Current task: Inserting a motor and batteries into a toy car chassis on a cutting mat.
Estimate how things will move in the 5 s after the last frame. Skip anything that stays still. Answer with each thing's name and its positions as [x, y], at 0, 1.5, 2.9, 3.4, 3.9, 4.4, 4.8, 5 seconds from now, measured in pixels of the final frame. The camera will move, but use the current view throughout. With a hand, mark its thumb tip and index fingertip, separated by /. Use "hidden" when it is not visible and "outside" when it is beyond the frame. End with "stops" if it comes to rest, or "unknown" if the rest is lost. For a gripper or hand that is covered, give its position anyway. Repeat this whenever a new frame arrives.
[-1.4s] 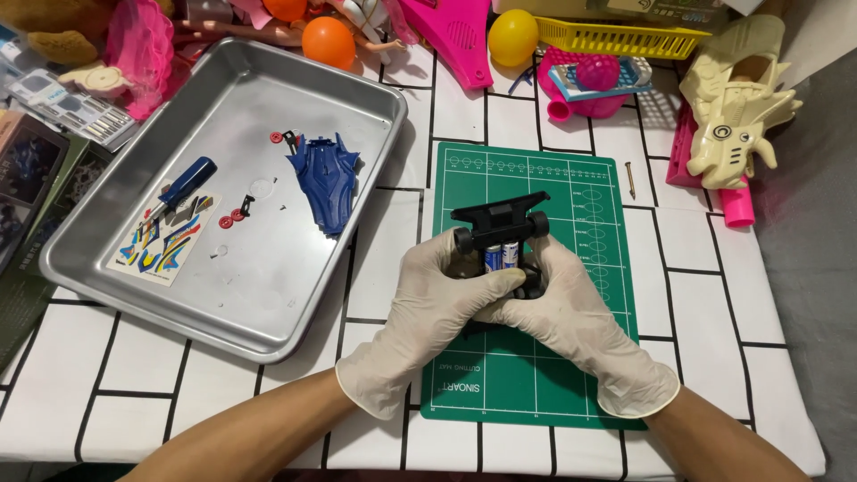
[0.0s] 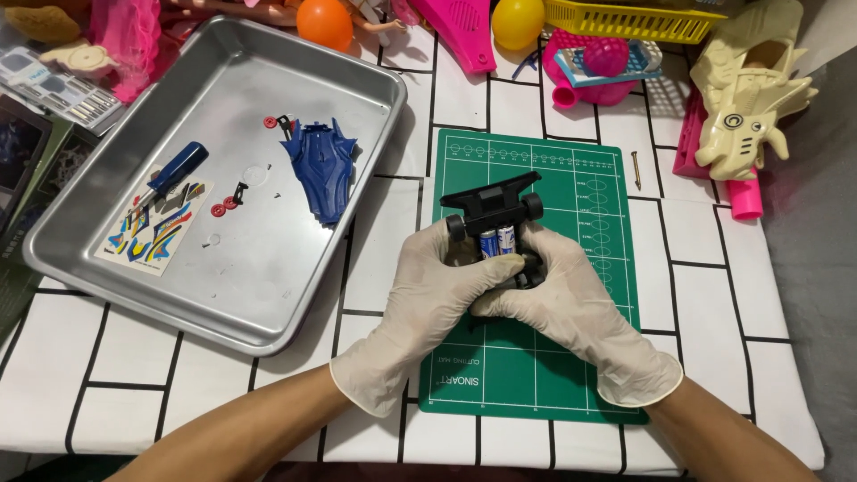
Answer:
black toy car chassis with batteries: [498, 242] [494, 245] [507, 258] [519, 276] [517, 277] [531, 287] stops
small silver motor with blue cap: hidden [497, 285] [496, 302] [509, 317] [507, 318] [512, 325] [516, 331] [518, 335]
left hand: [520, 261]/[506, 234] [523, 256]/[507, 227] [533, 274]/[521, 263] [547, 296]/[534, 282] [548, 297]/[534, 286] [543, 318]/[528, 293] [544, 321]/[521, 304] [551, 319]/[524, 310]
right hand: [467, 305]/[476, 237] [472, 309]/[475, 229] [541, 226]/[526, 200] [560, 241]/[534, 212] [555, 255]/[536, 223] [585, 277]/[529, 233] [588, 276]/[525, 235] [578, 255]/[513, 221]

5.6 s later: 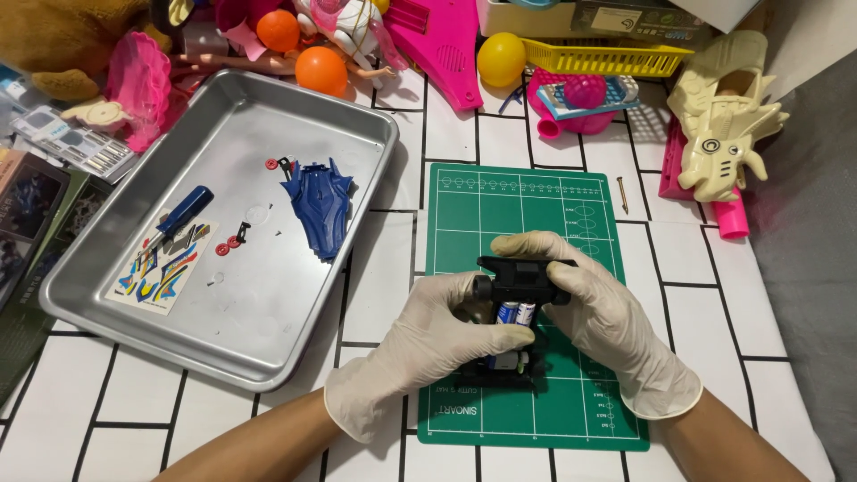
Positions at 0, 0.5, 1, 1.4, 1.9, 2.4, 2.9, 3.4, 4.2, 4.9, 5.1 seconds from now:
black toy car chassis with batteries: [513, 316] [477, 273] [474, 271] [476, 275] [480, 280] [475, 278] [482, 282] stops
small silver motor with blue cap: [503, 360] [481, 306] [473, 308] [475, 315] [477, 318] hidden hidden hidden hidden [480, 316] [481, 318]
left hand: [531, 335]/[510, 326] [485, 259]/[485, 250] [480, 256]/[484, 247] [486, 263]/[487, 255] [491, 270]/[485, 258] [489, 256]/[481, 251] [495, 265]/[483, 256] [498, 269]/[489, 263] [490, 264]/[485, 270] stops
right hand: [554, 263]/[502, 248] [532, 280]/[526, 237] [480, 334]/[475, 294] [480, 324]/[470, 291] [481, 322]/[466, 291] [487, 316]/[467, 285] [486, 315]/[475, 297] [484, 322]/[477, 304] [491, 351]/[477, 301] [488, 322]/[487, 299] [485, 321]/[490, 306]

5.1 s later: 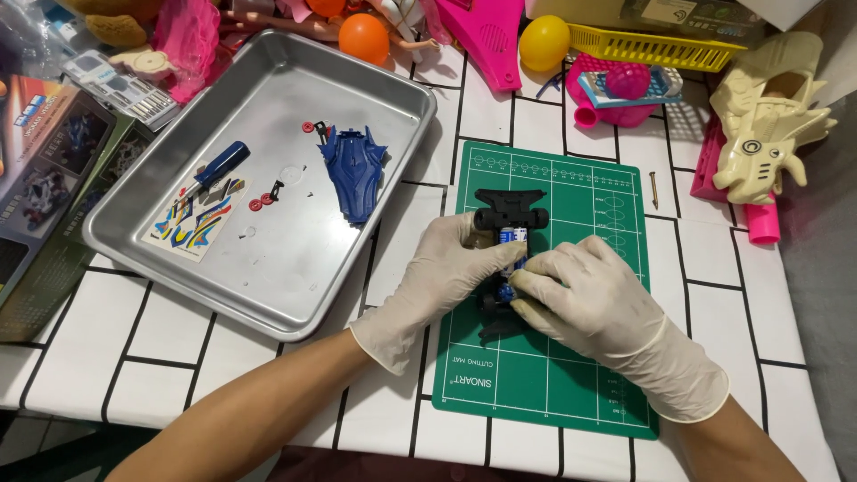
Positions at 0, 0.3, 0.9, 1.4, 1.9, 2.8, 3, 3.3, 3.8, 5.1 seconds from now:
black toy car chassis with batteries: [512, 262] [514, 268] [518, 265] [517, 269] [517, 271] [512, 280] stops
small silver motor with blue cap: [508, 292] [507, 302] [546, 270] [561, 269] [567, 268] [552, 254] [549, 260] [548, 263] [552, 273] [555, 277]
left hand: [525, 244]/[514, 249] [531, 253]/[516, 252] [536, 262]/[509, 224] [527, 265]/[508, 221] [529, 264]/[495, 216] [557, 280]/[545, 228] [554, 272]/[546, 235] [554, 273]/[548, 242] [555, 281]/[555, 255] [552, 284]/[555, 266]
right hand: [511, 295]/[518, 280] [525, 295]/[510, 289] [555, 273]/[549, 254] [568, 261]/[551, 249] [584, 252]/[540, 248] [546, 266]/[542, 227] [538, 270]/[538, 233] [539, 274]/[540, 235] [536, 287]/[543, 248] [542, 291]/[550, 256]

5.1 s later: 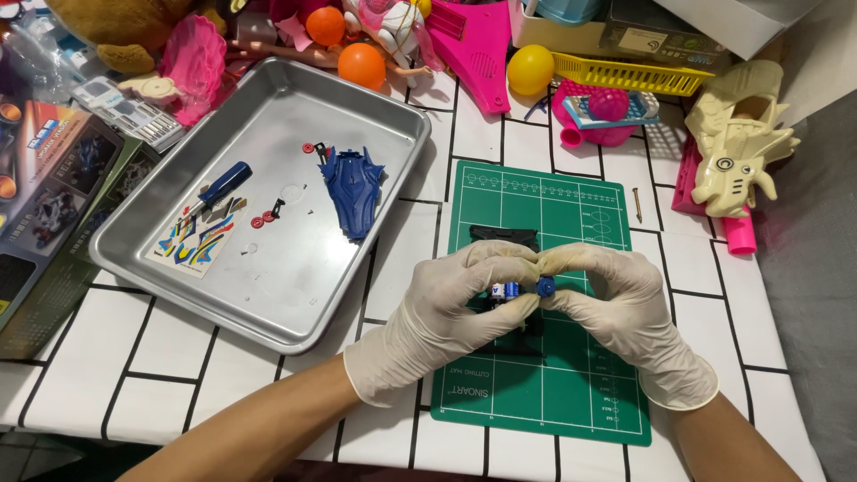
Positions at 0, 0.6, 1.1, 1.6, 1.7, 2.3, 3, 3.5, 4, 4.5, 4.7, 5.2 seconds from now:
small silver motor with blue cap: [545, 287] [544, 286] [538, 282] [540, 288] [540, 288] [541, 285] [510, 293] hidden hidden hidden hidden hidden
left hand: [542, 292]/[544, 275] [546, 299]/[543, 261] [542, 290]/[539, 259] [541, 295]/[541, 272] [541, 295]/[539, 273] [541, 294]/[540, 264] [500, 255]/[518, 241] [502, 298]/[494, 289] [501, 305]/[487, 302] [496, 304]/[486, 303] [494, 305]/[485, 303] [493, 306]/[476, 304]
right hand: [533, 301]/[539, 267] [535, 299]/[543, 266] [533, 300]/[539, 266] [535, 304]/[545, 271] [536, 306]/[546, 271] [539, 305]/[549, 267] [519, 311]/[518, 290] [509, 319]/[502, 306] [509, 318]/[503, 304] [511, 317]/[503, 309] stops

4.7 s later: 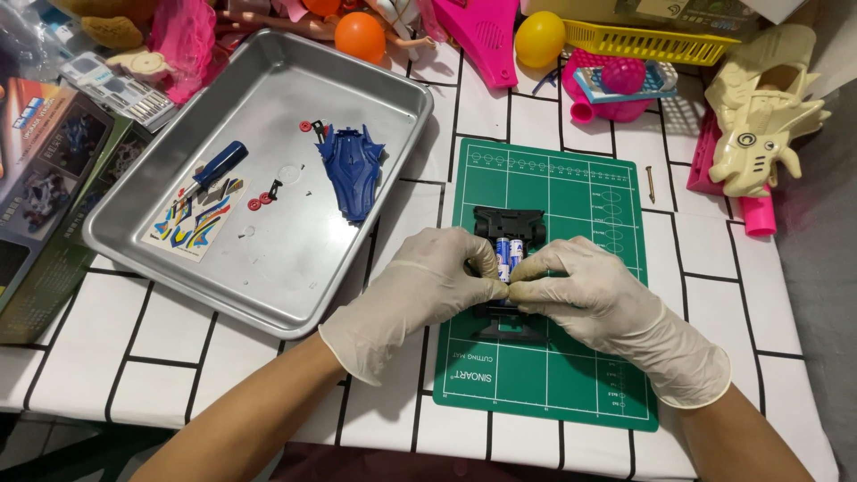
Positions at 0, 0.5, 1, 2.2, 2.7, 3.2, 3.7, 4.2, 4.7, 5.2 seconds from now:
black toy car chassis with batteries: [509, 270] [508, 271] [509, 273] [513, 275] [528, 250] [533, 241] [532, 244] [516, 246] [526, 267] [528, 267]
small silver motor with blue cap: hidden hidden hidden [512, 299] [524, 277] [527, 268] [523, 273] [505, 287] [512, 308] [509, 308]
left hand: [499, 290]/[490, 288] [499, 291]/[481, 289] [495, 295]/[471, 293] [502, 285]/[484, 197] [519, 266]/[484, 190] [559, 280]/[534, 267] [557, 283]/[526, 274] [555, 254]/[537, 244] [557, 283]/[542, 268] [566, 286]/[548, 278]
right hand: [521, 298]/[508, 295] [518, 303]/[506, 296] [519, 300]/[507, 298] [539, 278]/[528, 262] [551, 252]/[544, 241] [552, 242]/[550, 232] [549, 247]/[548, 234] [537, 258]/[534, 241] [550, 247]/[555, 201] [555, 240]/[554, 218]

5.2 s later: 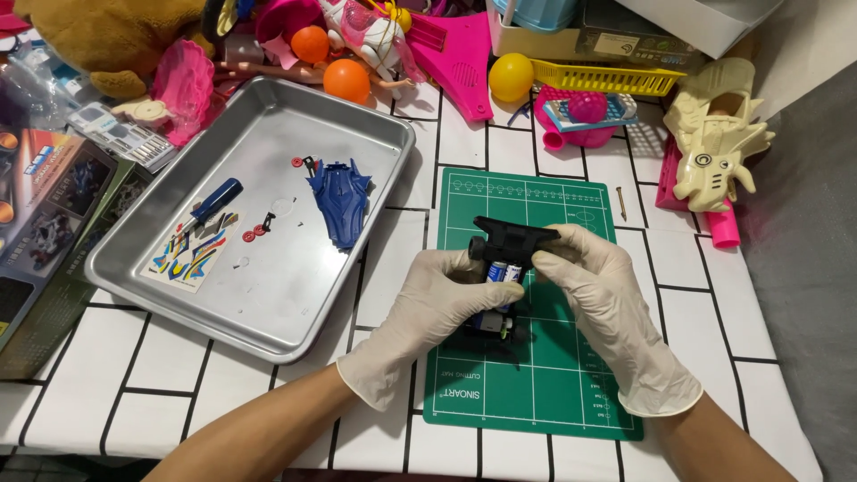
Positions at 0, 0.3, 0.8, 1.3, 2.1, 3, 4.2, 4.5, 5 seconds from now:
black toy car chassis with batteries: [503, 281] [503, 286] [504, 288] [507, 286] [514, 290] [496, 263] [502, 248] [517, 233] [510, 245]
small silver motor with blue cap: [490, 321] [492, 326] [495, 330] [495, 329] [502, 333] [502, 301] [494, 286] [511, 267] [506, 277]
left hand: [538, 297]/[523, 291] [540, 299]/[524, 295] [540, 305]/[526, 300] [545, 302]/[528, 303] [539, 304]/[518, 310] [523, 274]/[508, 256] [514, 246]/[508, 238] [523, 285]/[509, 238] [528, 287]/[509, 247]
right hand: [530, 256]/[529, 236] [513, 267]/[521, 242] [512, 270]/[526, 245] [516, 270]/[528, 245] [516, 268]/[530, 251] [475, 322]/[494, 229] [480, 283]/[481, 268] [503, 250]/[494, 255] [516, 246]/[499, 269]

